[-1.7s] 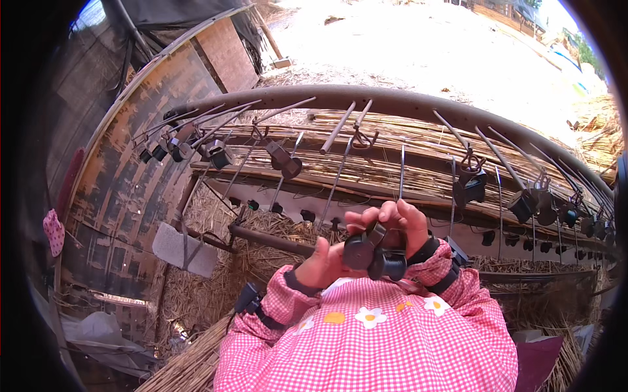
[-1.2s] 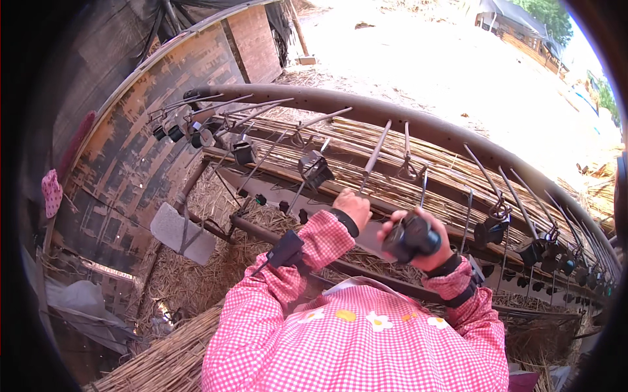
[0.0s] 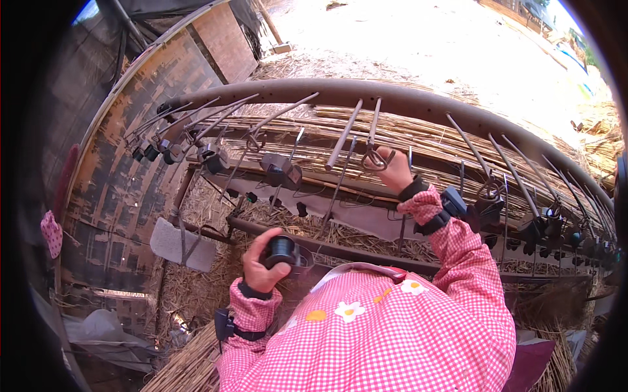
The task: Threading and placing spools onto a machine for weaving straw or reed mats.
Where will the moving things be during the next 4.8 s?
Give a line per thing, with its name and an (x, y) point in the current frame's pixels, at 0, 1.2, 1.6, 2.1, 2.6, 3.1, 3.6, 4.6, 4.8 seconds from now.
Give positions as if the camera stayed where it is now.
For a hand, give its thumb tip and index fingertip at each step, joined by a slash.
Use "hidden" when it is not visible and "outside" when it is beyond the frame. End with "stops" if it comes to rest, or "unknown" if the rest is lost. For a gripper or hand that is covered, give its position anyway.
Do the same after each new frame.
dark thread spool in metal bracket: (282, 253) (386, 148) (390, 219) (361, 227) (383, 179) stops
dark thread spool in metal bracket: (486, 211) (486, 211) (486, 211) (486, 211) (486, 211) (497, 215) (474, 315) (451, 166) (424, 194)
dark thread spool in metal bracket: hidden hidden hidden hidden hidden (432, 296) (444, 321) hidden hidden
left hand: (294, 267)/(281, 229) (397, 165)/(388, 133) (388, 221)/(400, 197) (378, 248)/(363, 198) (398, 237)/(425, 209) (480, 194)/(488, 186) (399, 239)/(399, 243) (459, 174)/(450, 136) (434, 200)/(429, 167)
right hand: (371, 161)/(373, 162) (392, 153)/(381, 150) (419, 166)/(418, 161) (425, 175)/(433, 168) (404, 242)/(401, 245) (436, 262)/(414, 263) (453, 300)/(437, 314) (452, 170)/(441, 166) (449, 177)/(449, 177)

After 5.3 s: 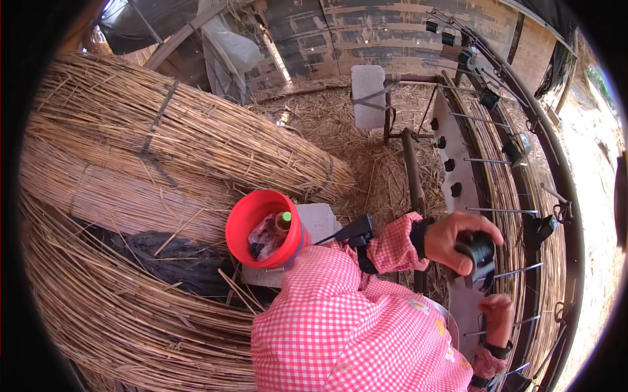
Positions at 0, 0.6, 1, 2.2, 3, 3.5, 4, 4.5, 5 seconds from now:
dark thread spool in metal bracket: (477, 257) (464, 317) (452, 311) (536, 288) (516, 273) (514, 278) (585, 279) (525, 309) (541, 305)
left hand: (468, 274)/(498, 241) (476, 273)/(465, 284) (459, 283)/(461, 288) (532, 284)/(540, 265) (522, 299)/(531, 270) (507, 289)/(523, 272) (573, 293)/(582, 275) (514, 320)/(535, 294) (462, 339)/(470, 335)
right hand: (507, 300)/(498, 296) (477, 302)/(460, 284) (468, 288)/(447, 278) (538, 297)/(541, 292) (514, 280)/(512, 279) (523, 302)/(528, 296) (498, 301)/(499, 298) (493, 323)/(496, 318) (436, 307)/(436, 305)

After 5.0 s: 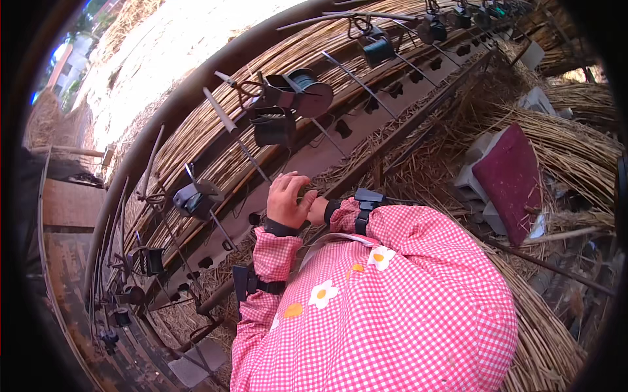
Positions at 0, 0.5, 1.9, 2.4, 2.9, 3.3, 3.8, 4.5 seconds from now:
dark thread spool in metal bracket: (308, 94) (308, 94) (382, 176) (458, 211) (257, 112) (248, 127) (326, 265) (285, 104)
dark thread spool in metal bracket: (273, 126) (273, 126) (385, 194) (430, 200) (246, 99) hidden hidden hidden
left hand: (310, 190)/(302, 184) (312, 188)/(302, 191) (362, 168)/(341, 175) (303, 160)/(288, 149) (243, 131)/(229, 134) (262, 121)/(237, 132) (330, 252)/(303, 269) (304, 138)/(310, 134)
right hand: (309, 215)/(308, 215) (373, 228)/(372, 225) (331, 167)/(335, 191) (425, 196)/(416, 239) (257, 92)/(248, 100) (263, 119)/(272, 128) (259, 120)/(264, 114) (264, 93)/(265, 106)

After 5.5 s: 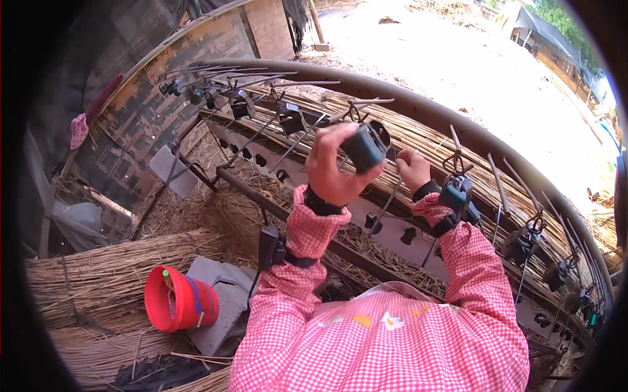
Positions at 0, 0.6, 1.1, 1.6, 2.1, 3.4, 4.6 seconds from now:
dark thread spool in metal bracket: (365, 147) (350, 147) stops
teal thread spool in metal bracket: (454, 194) (454, 194) (474, 211) (331, 362) (456, 195) (353, 299) (406, 330)
dark thread spool in metal bracket: hidden hidden (430, 251) (381, 352) (443, 181) hidden hidden
left hand: (382, 160)/(356, 130) (357, 187)/(375, 171) (476, 188)/(476, 195) (398, 236)/(401, 230) (420, 205)/(432, 195) (289, 286)/(323, 230) (387, 269)/(388, 255)
right hand: (400, 160)/(400, 156) (405, 198)/(401, 201) (441, 216)/(422, 216) (363, 317)/(346, 334) (471, 178)/(449, 176) (387, 292)/(349, 268) (374, 317)/(362, 321)

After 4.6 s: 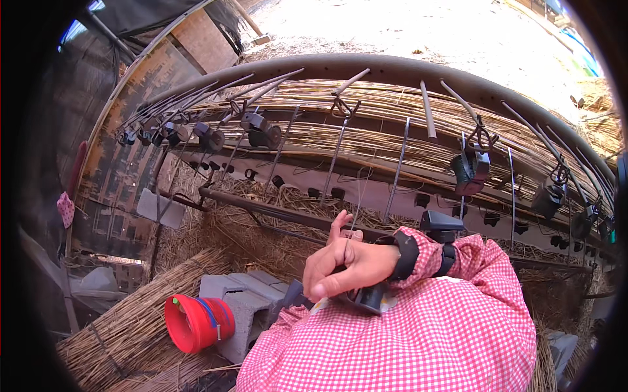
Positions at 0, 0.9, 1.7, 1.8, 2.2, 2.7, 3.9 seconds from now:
teal thread spool in metal bracket: (364, 296) (376, 117) (316, 98) (343, 149) (361, 140) stops
dark thread spool in metal bracket: (470, 171) (470, 171) (470, 171) (470, 171) (470, 171) (516, 194) (452, 129)
dark thread spool in metal bracket: hidden hidden hidden hidden hidden (448, 255) (459, 115)
left hand: (356, 234)/(355, 219) (379, 125)/(360, 102) (362, 115)/(305, 87) (376, 152)/(332, 121) (369, 184)/(400, 159) (516, 173)/(513, 172) (431, 118)/(430, 107)
right hand: (326, 287)/(322, 293) (401, 113)/(390, 110) (415, 149)/(418, 144) (437, 146)/(446, 143) (422, 180)/(418, 186) (467, 210)/(438, 221) (467, 121)/(457, 115)

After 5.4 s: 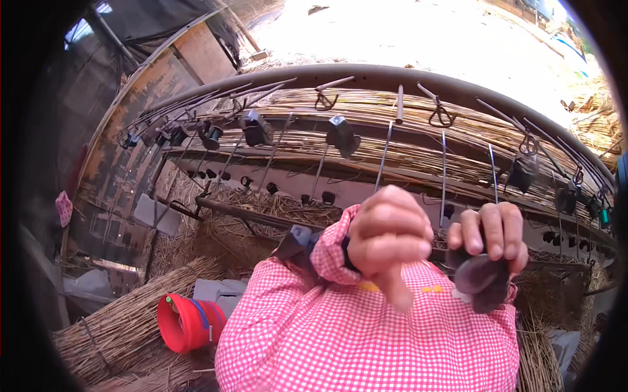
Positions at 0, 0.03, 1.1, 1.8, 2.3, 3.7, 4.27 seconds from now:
dark thread spool in metal bracket: (483, 279) (488, 281) (376, 112) (419, 125) (424, 115) (454, 139) (454, 139)
dark thread spool in metal bracket: hidden hidden hidden hidden hidden (466, 251) (494, 247)
left hand: (439, 268)/(439, 246) (438, 244)/(438, 224) (396, 131)/(387, 107) (437, 143)/(425, 101) (437, 136)/(423, 93) (412, 203)/(409, 191) (414, 216)/(409, 204)
right hand: (506, 255)/(483, 249) (514, 259)/(496, 254) (405, 118)/(391, 127) (436, 174)/(435, 168) (440, 179)/(448, 175) (471, 222)/(458, 226) (486, 224)/(466, 212)

